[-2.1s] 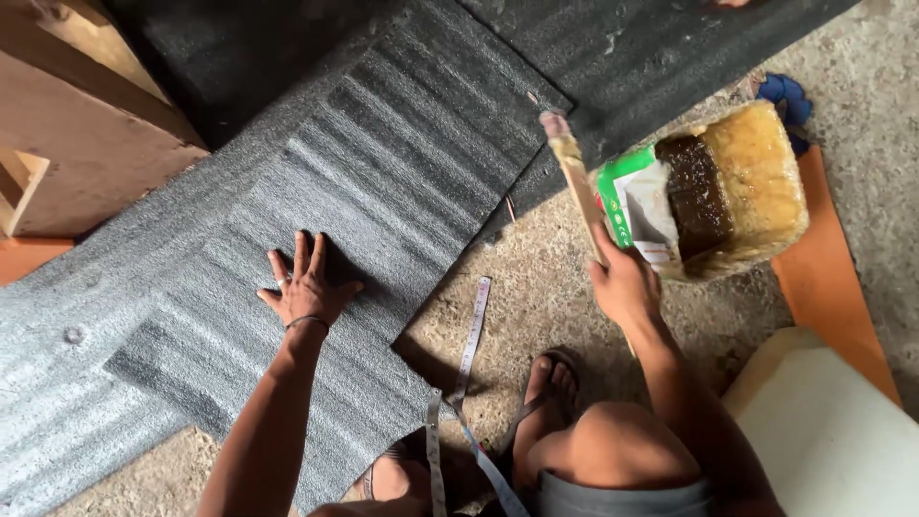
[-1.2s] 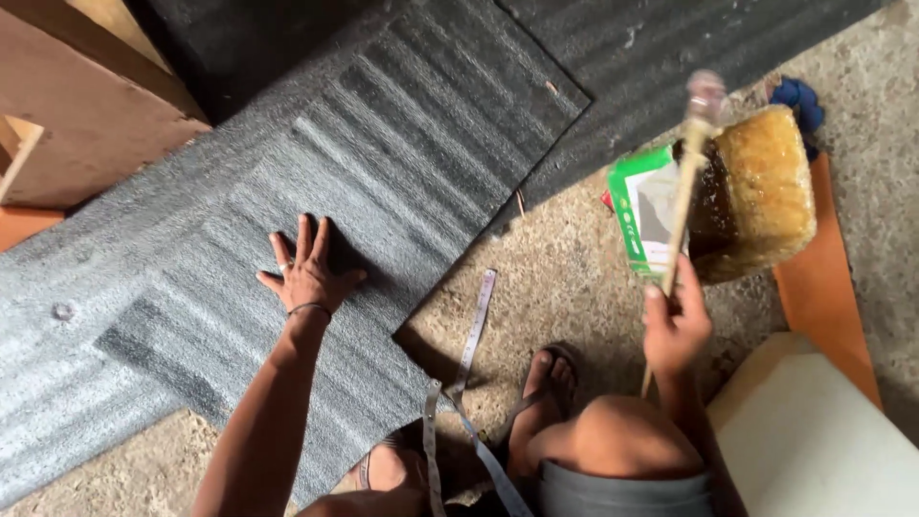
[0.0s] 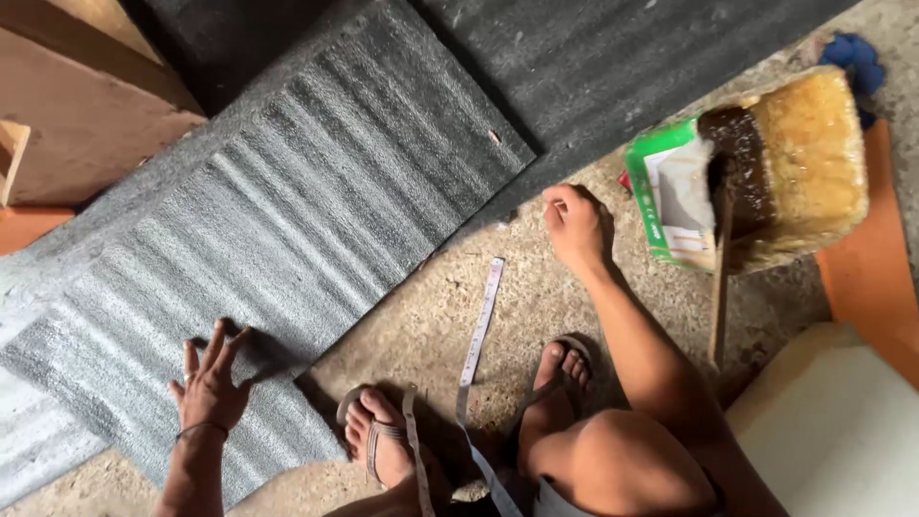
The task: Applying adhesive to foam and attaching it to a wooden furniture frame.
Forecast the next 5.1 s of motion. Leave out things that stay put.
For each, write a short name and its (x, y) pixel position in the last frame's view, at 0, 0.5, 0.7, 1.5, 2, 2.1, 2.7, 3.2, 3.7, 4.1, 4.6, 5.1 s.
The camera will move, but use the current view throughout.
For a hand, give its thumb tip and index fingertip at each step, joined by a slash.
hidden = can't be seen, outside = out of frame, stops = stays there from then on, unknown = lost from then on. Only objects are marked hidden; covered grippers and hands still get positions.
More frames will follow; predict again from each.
cut dark grey foam sheet: (266, 237) (258, 240) (258, 240) (258, 240) (258, 240) (258, 240) (258, 240) (258, 240) (258, 240) (251, 235) (205, 208) outside
small pinkish scrap: (494, 136) (494, 136) (494, 136) (486, 150) (523, 125) (545, 123) hidden hidden hidden hidden hidden hidden
left hand: (261, 385)/(247, 330) (260, 371)/(240, 343) (258, 371)/(237, 344) (256, 370)/(235, 344) (258, 370)/(238, 343) (257, 373)/(237, 345) (258, 363)/(237, 339) (255, 359)/(236, 335) (310, 363)/(258, 321) (293, 352)/(269, 317) (207, 332)/(204, 309) unknown
right hand: (547, 207)/(550, 196) (502, 149)/(484, 128) (505, 161)/(483, 137) (493, 156)/(483, 145) (525, 136)/(528, 126) (539, 129)/(545, 118) (590, 214)/(599, 221) (602, 215)/(606, 198) (459, 262)/(456, 256) (444, 271)/(440, 267) (539, 283)/(537, 272) (757, 21)/outside

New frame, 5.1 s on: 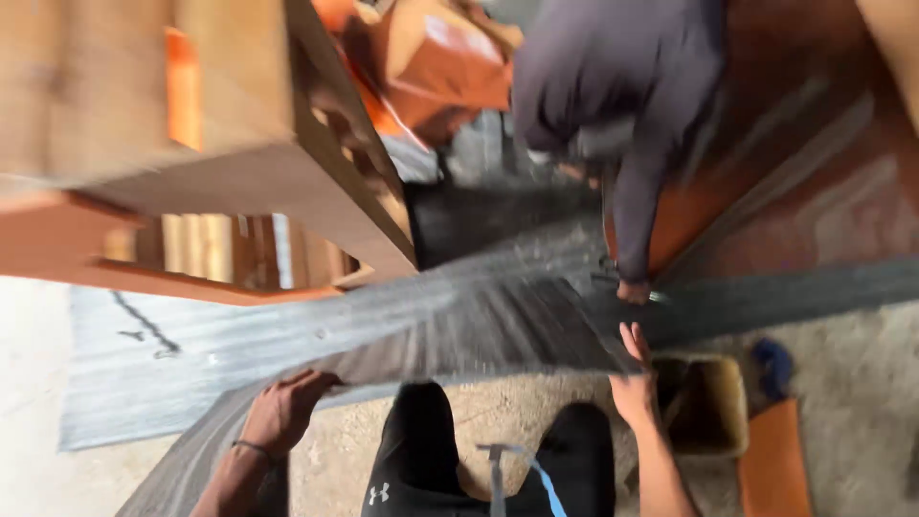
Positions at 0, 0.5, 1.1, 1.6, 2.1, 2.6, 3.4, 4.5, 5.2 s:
cut dark grey foam sheet: (416, 342) (586, 280) outside outside outside outside (118, 22) (109, 27) (107, 28)
left hand: (318, 385)/(334, 377) (31, 442)/(79, 406) (240, 175)/(253, 133) (247, 143)/(252, 80) outside outside/(13, 133) (41, 172)/(61, 176) (17, 176)/(38, 181) (8, 173)/(30, 180)
right hand: (611, 365)/(627, 326) (745, 311)/(674, 274) unknown

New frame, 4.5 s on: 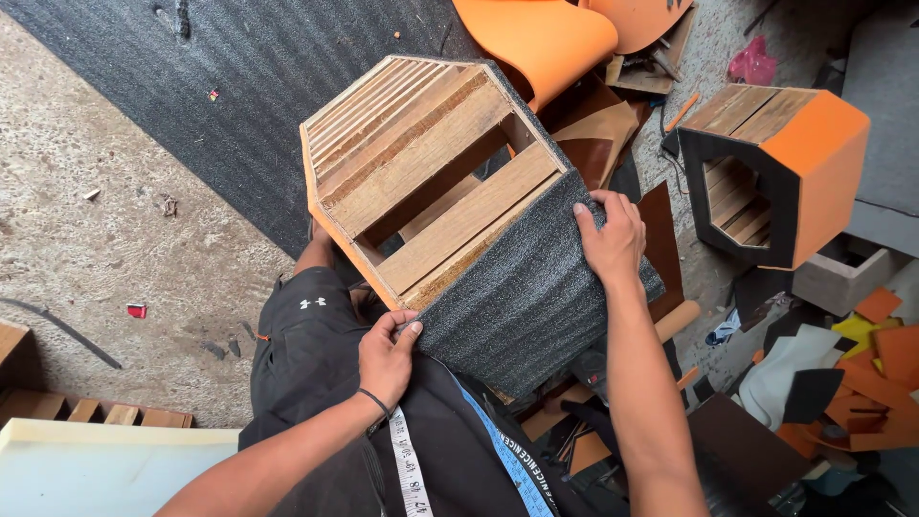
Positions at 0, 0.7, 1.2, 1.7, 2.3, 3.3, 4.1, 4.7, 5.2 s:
cut dark grey foam sheet: (531, 287) (530, 289) (531, 289) (530, 289) (518, 294) (530, 279) (552, 306) (646, 388) (600, 364)
left hand: (418, 324)/(416, 317) (418, 322)/(415, 313) (419, 325)/(416, 316) (423, 336)/(412, 321) (418, 325)/(407, 325) (399, 304)/(390, 302) (386, 271)/(382, 274) (398, 294)/(392, 297) (404, 301)/(392, 298)
right hand: (580, 209)/(594, 196) (576, 186)/(585, 180) (581, 183)/(587, 180) (595, 179)/(596, 180) (574, 180)/(584, 173) (539, 379)/(519, 383) (633, 435)/(625, 408) outside outside/(623, 514)

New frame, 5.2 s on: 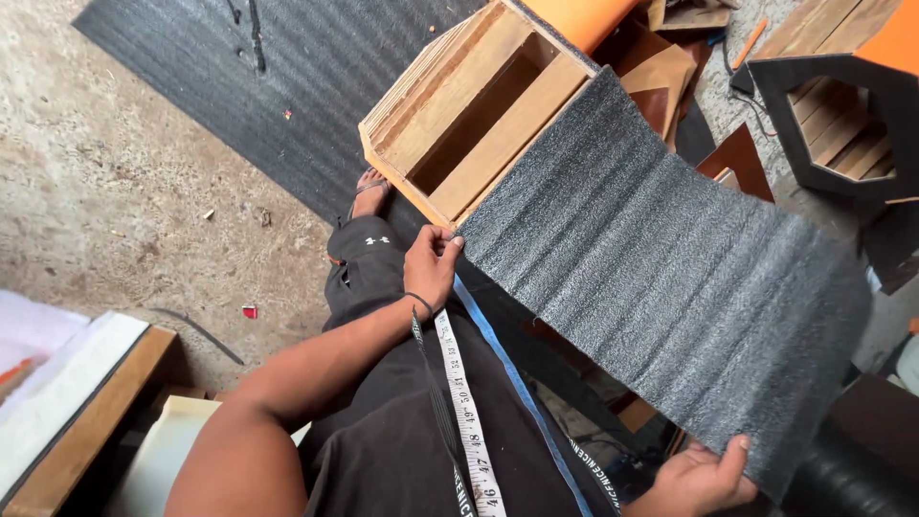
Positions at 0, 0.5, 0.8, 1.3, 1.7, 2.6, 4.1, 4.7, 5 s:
cut dark grey foam sheet: (661, 273) (624, 259) (619, 255) (625, 256) (643, 267) (602, 246) (593, 255) (575, 250) (572, 245)
left hand: (457, 238)/(448, 238) (458, 239)/(447, 238) (459, 237)/(445, 233) (542, 241)/(549, 191) (573, 217)/(571, 153) (614, 176)/(645, 136) (674, 172)/(664, 161) (708, 225)/(705, 208) (712, 240)/(703, 228)
right hand: (739, 439)/(716, 436) (710, 424)/(694, 412) (700, 420)/(681, 409) (698, 420)/(677, 410) (687, 421)/(675, 408) (638, 389)/(637, 392) (617, 390)/(618, 378) (604, 375)/(606, 367) (601, 372)/(597, 361)

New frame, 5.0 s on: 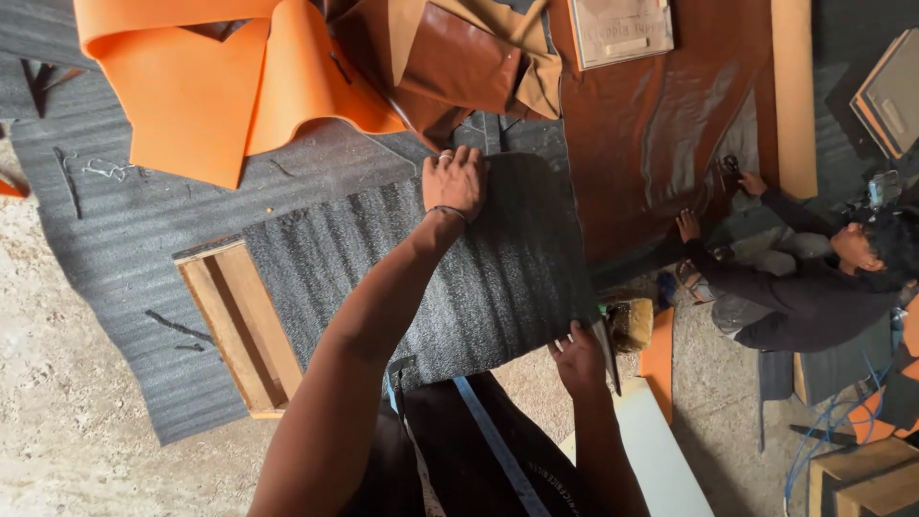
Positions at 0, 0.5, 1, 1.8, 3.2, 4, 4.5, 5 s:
cut dark grey foam sheet: (431, 280) (421, 272) (418, 281) (398, 271) stops
left hand: (486, 165)/(475, 161) (494, 243)/(492, 199) (486, 327)/(458, 296) (410, 350)/(361, 324) (371, 362)/(345, 322) (366, 356)/(328, 327) (353, 358)/(320, 332) (431, 333)/(411, 299)
right hand: (576, 323)/(572, 310) (570, 321)/(566, 312) (572, 325)/(576, 315) (462, 318)/(459, 280) (233, 239)/(238, 207) unknown

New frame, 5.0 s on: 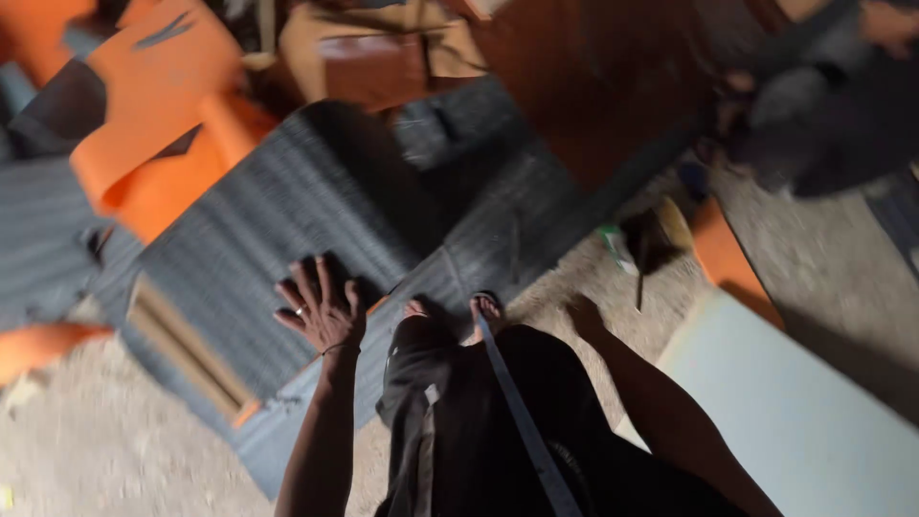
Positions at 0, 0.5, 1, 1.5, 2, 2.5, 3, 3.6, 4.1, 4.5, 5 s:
long flat metal blade: (514, 247) (514, 247) (514, 247) (522, 232) (533, 203) (405, 208) (213, 455) (221, 512) (233, 499) outside outside
left hand: (351, 277)/(317, 253) (426, 233)/(420, 221) unknown
right hand: (567, 305)/(565, 296) (587, 402)/(586, 393) (507, 289)/(513, 295) (513, 232)/(514, 234) (548, 196)/(545, 208) (429, 170)/(417, 151) (213, 414)/(210, 413) (234, 470)/(231, 470) (242, 462)/(241, 459) (238, 476)/(233, 477) (235, 475)/(233, 476)

